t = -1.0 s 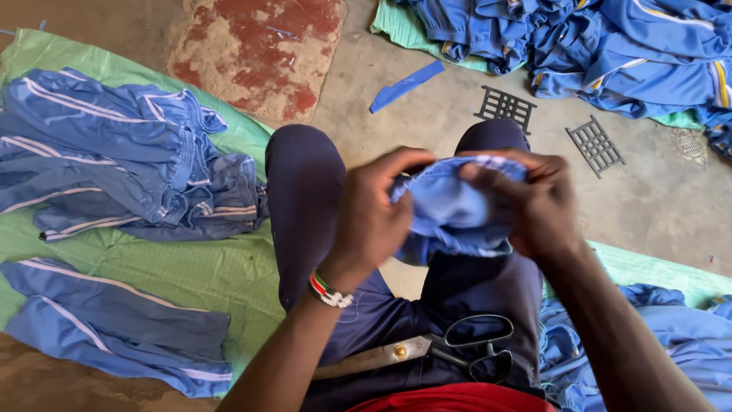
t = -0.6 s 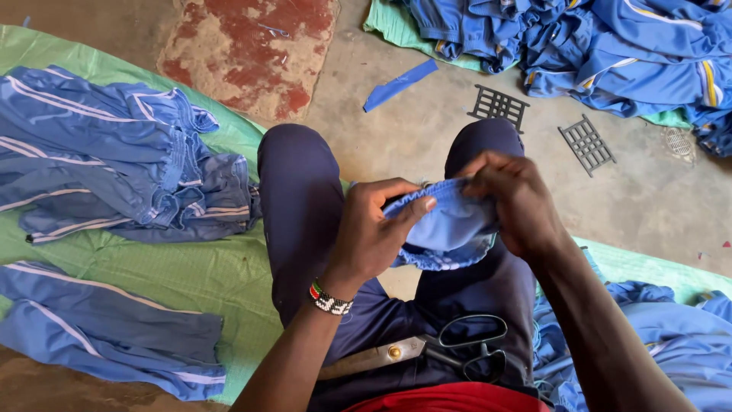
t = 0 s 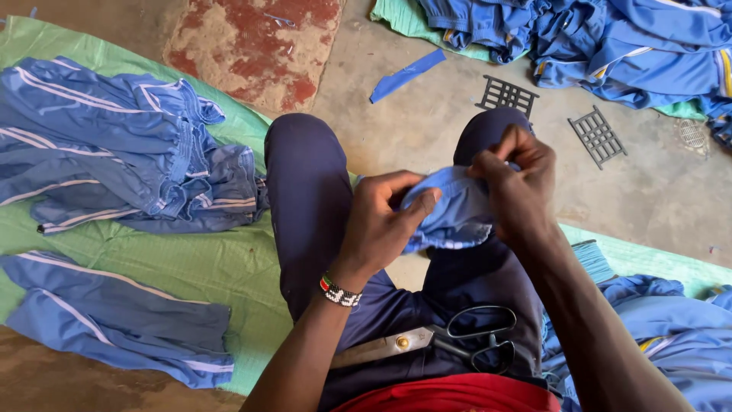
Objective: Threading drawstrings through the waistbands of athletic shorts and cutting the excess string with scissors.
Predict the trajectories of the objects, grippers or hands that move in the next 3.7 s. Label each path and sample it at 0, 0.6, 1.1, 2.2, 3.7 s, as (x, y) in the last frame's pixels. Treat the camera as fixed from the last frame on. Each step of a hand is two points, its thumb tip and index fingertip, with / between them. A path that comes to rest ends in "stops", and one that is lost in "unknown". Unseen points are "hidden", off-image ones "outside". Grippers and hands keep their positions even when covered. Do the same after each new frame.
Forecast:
blue athletic shorts with white stripes: (450, 208) (438, 205) (469, 190) (438, 186) (436, 187)
light teal drawstring: hidden (512, 219) hidden (495, 223) (498, 210)
left hand: (423, 199)/(436, 196) (413, 173)/(376, 212) (468, 206)/(427, 248) (391, 176)/(407, 154) (403, 161)/(356, 207)
right hand: (472, 162)/(484, 169) (515, 182)/(513, 191) (563, 114)/(575, 106) (476, 147)/(484, 151) (534, 148)/(528, 156)

